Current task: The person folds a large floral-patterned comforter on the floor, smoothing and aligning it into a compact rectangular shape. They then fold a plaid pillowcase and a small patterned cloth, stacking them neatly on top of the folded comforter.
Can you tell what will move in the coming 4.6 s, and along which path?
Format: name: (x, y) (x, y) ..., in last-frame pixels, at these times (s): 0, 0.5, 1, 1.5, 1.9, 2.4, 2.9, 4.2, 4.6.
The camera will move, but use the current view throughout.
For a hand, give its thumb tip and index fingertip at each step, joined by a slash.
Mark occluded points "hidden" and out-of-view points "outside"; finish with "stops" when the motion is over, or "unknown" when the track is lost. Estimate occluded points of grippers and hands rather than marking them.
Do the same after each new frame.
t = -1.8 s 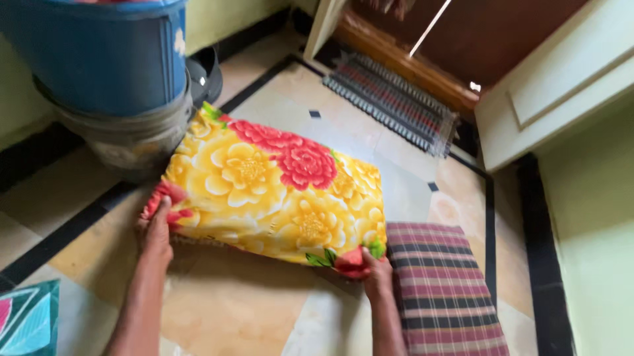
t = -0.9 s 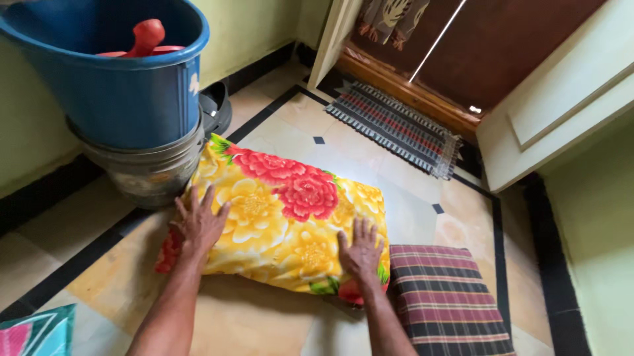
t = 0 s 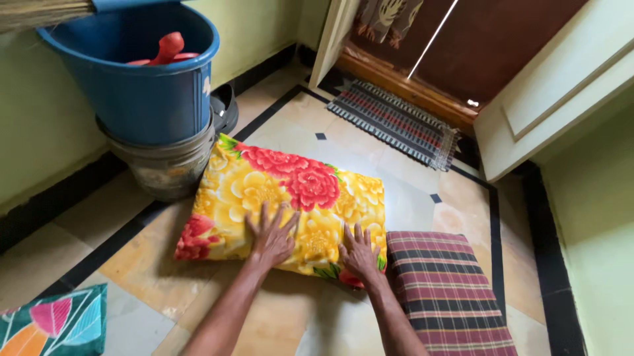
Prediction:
maroon plaid pillow: (448, 295) (448, 295) (448, 295) (448, 295) (448, 295) (442, 312) (434, 330) (286, 305) (281, 307)
left hand: (291, 239)/(296, 212) (291, 209)/(278, 183) (264, 198)/(253, 174) (216, 285)/(217, 269) (277, 326)/(277, 313) outside/(365, 346) (419, 355)/(394, 331) outside outside
right hand: (340, 248)/(346, 226) (323, 230)/(335, 209) (324, 233)/(335, 213) (324, 279)/(333, 254) (362, 326)/(364, 309) (452, 343)/(473, 336) (483, 315)/(508, 317) (337, 273)/(333, 259) (341, 329)/(337, 310)

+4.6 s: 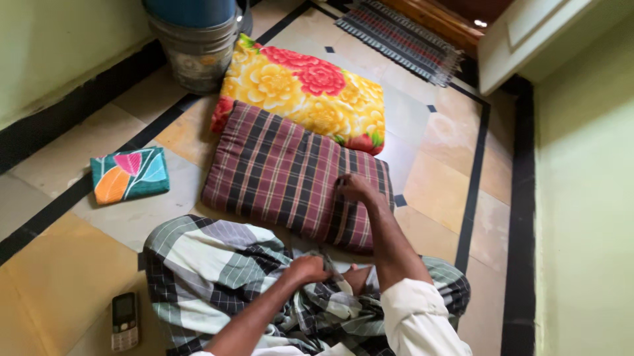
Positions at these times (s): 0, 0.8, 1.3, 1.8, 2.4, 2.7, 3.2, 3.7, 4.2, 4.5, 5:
maroon plaid pillow: (295, 178) (296, 174) (296, 174) (296, 174) (296, 174) (296, 174) (296, 174) (304, 175) (300, 191) (306, 192) (298, 187)
left hand: (332, 269)/(318, 265) (393, 309)/(386, 280) (403, 284)/(392, 264) (388, 199)/(386, 190) (336, 348)/(328, 351) (318, 316)/(318, 322) (325, 322)/(308, 310) (263, 155)/(237, 141) (234, 157)/(210, 168) (242, 153)/(227, 146) (300, 188)/(290, 163)
right hand: (342, 188)/(339, 178) (369, 188)/(368, 174) (394, 167)/(390, 144) (413, 162)/(411, 143) (341, 174)/(335, 164) (325, 189)/(322, 180) (329, 183)/(326, 178) (310, 169)/(321, 150) (308, 183)/(316, 165) (309, 193)/(322, 177) (314, 189)/(326, 172)

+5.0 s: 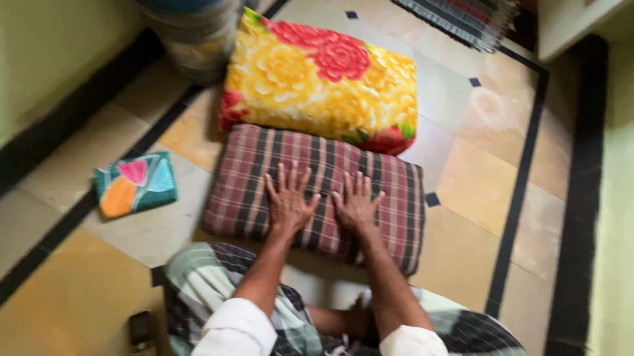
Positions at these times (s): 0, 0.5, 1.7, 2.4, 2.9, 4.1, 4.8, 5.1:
teal leaf-print pillowcase: (136, 184) (136, 184) (136, 184) (136, 184) (136, 184) (143, 188) (117, 195) (166, 178)
left hand: (318, 195)/(307, 166) (307, 191)/(304, 167) (235, 210)/(238, 183) (137, 336)/(123, 318) (152, 352)/(129, 331) (148, 221)/(146, 206) (115, 200)/(127, 201) (148, 191)/(156, 178)
right hand: (335, 194)/(349, 173) (339, 195)/(353, 175) (309, 226)/(321, 195) (316, 225)/(323, 197) (160, 208)/(156, 187) (177, 200)/(157, 195) (157, 210)/(153, 190) (204, 168)/(199, 160)

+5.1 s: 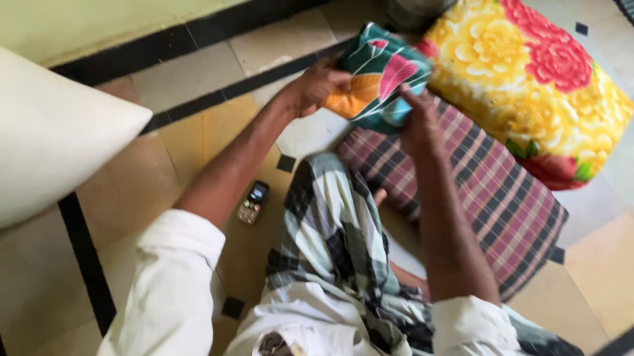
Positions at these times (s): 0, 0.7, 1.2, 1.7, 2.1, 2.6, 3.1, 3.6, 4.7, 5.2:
teal leaf-print pillowcase: (379, 79) (493, 180) (475, 184) (467, 178) (450, 176) (450, 172) (451, 171) (454, 173) (466, 186) (472, 185)
left hand: (352, 84)/(360, 77) (464, 157)/(470, 127) (444, 176)/(441, 161) (428, 170)/(428, 146) (423, 166)/(420, 150) (436, 166)/(436, 147) (431, 163)/(429, 142) (427, 168)/(440, 149) (435, 168)/(432, 148) (437, 170)/(433, 153)
right hand: (401, 87)/(396, 79) (518, 207)/(522, 200) (479, 209)/(512, 191) (468, 212)/(487, 198) (452, 206)/(470, 191) (460, 191)/(465, 175) (458, 195)/(473, 184) (460, 199)/(473, 187) (468, 213)/(486, 199) (476, 214)/(494, 200)

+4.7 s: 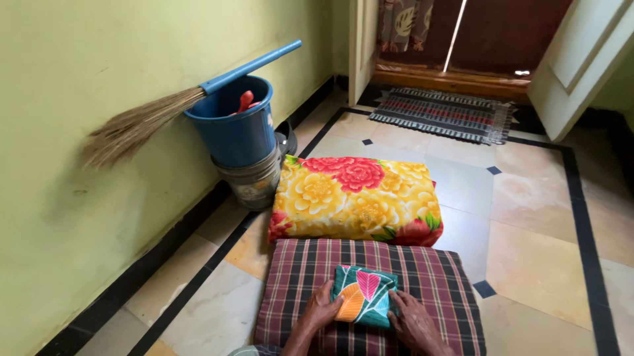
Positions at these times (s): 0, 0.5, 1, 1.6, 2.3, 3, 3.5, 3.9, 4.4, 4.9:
left hand: (342, 293)/(330, 277) (345, 292)/(335, 279) (343, 292)/(336, 280) (342, 294)/(334, 282) (342, 292)/(330, 277) (342, 292)/(331, 277) (342, 295)/(332, 281) (341, 296)/(331, 282) (356, 297)/(364, 287) (377, 320)/(368, 291)
right hand: (389, 313)/(392, 289) (393, 309)/(396, 286) (390, 308)/(393, 285) (390, 309)/(392, 285) (389, 308)/(391, 285) (388, 307)/(390, 284) (389, 311)/(391, 287) (388, 311)/(390, 288) (384, 295)/(391, 271) (394, 295)/(383, 298)

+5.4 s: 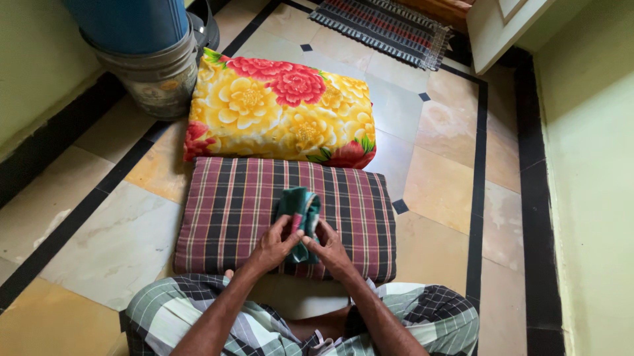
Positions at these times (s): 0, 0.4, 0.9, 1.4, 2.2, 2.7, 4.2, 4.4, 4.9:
teal leaf-print pillowcase: (299, 222) (307, 224) (297, 214) (294, 213) (295, 213) (293, 215) (296, 209) (311, 181) (323, 149)
left hand: (302, 232)/(300, 222) (292, 224)/(297, 220) (248, 208)/(243, 199) (291, 252)/(288, 213) (280, 235)/(286, 217) (280, 229)/(284, 216) (251, 188)/(250, 190) (198, 132)/(204, 129) (121, 83)/(127, 78)
right hand: (304, 238)/(304, 222) (320, 227)/(314, 222) (342, 216)/(339, 213) (322, 235)/(319, 213) (333, 235)/(315, 214) (327, 233)/(319, 220) (394, 188)/(392, 190) (449, 157)/(447, 152) (542, 130)/(539, 123)

